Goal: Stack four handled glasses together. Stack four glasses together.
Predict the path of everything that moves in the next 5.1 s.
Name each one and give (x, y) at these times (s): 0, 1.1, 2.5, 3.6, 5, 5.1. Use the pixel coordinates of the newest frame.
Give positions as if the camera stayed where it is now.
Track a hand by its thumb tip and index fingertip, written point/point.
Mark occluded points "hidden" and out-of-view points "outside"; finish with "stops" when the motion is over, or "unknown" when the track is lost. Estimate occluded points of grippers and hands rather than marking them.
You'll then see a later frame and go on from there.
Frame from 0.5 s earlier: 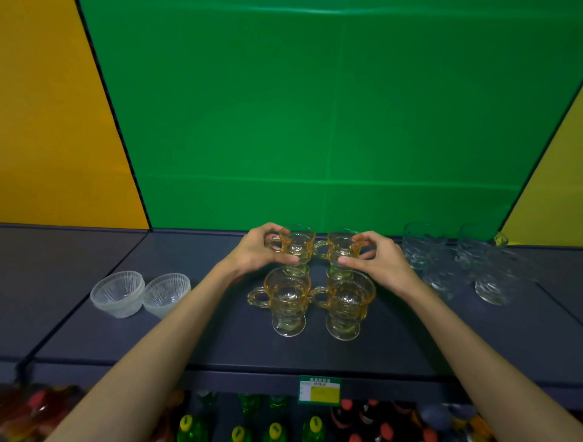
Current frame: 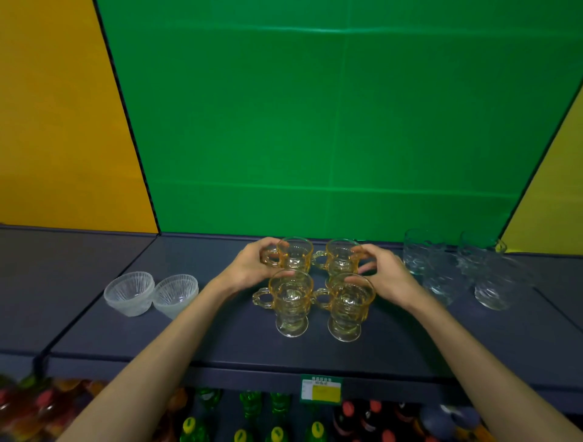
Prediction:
clear glass tumbler: (419, 251) (419, 251) hidden (431, 251) (467, 241) (467, 247)
clear glass tumbler: (475, 253) (475, 253) (475, 253) (472, 252) (494, 249) (491, 253)
left hand: (293, 276)/(289, 248) (264, 271)/(271, 233) (525, 303)/(485, 262) (460, 241)/(423, 224) (497, 237)/(451, 217) (496, 243)/(451, 222)
right hand: (343, 282)/(349, 252) (390, 268)/(366, 240) (577, 323)/(562, 290) (490, 244)/(500, 218) (514, 243)/(524, 225) (511, 250)/(521, 233)

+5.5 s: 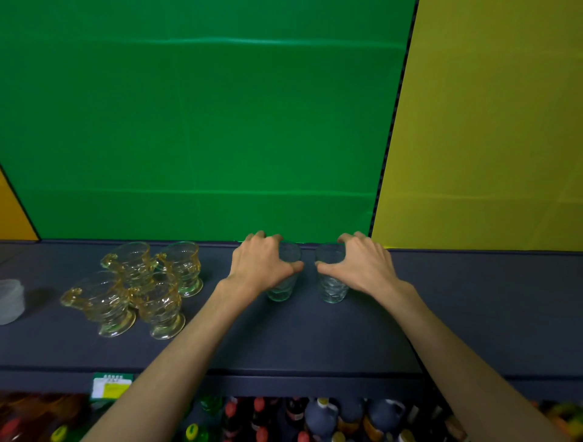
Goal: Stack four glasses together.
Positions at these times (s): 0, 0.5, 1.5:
clear glass tumbler: (284, 265) (282, 270) (270, 302)
clear glass tumbler: (332, 267) (329, 274) (327, 303)
clear glass tumbler: (281, 282) (279, 288) (271, 321)
clear glass tumbler: (333, 283) (330, 291) (325, 320)
left hand: (303, 263)/(279, 239) (298, 280)/(272, 246) (294, 321)/(253, 279)
right hand: (315, 262)/(341, 239) (313, 283)/(340, 249) (306, 320)/(345, 283)

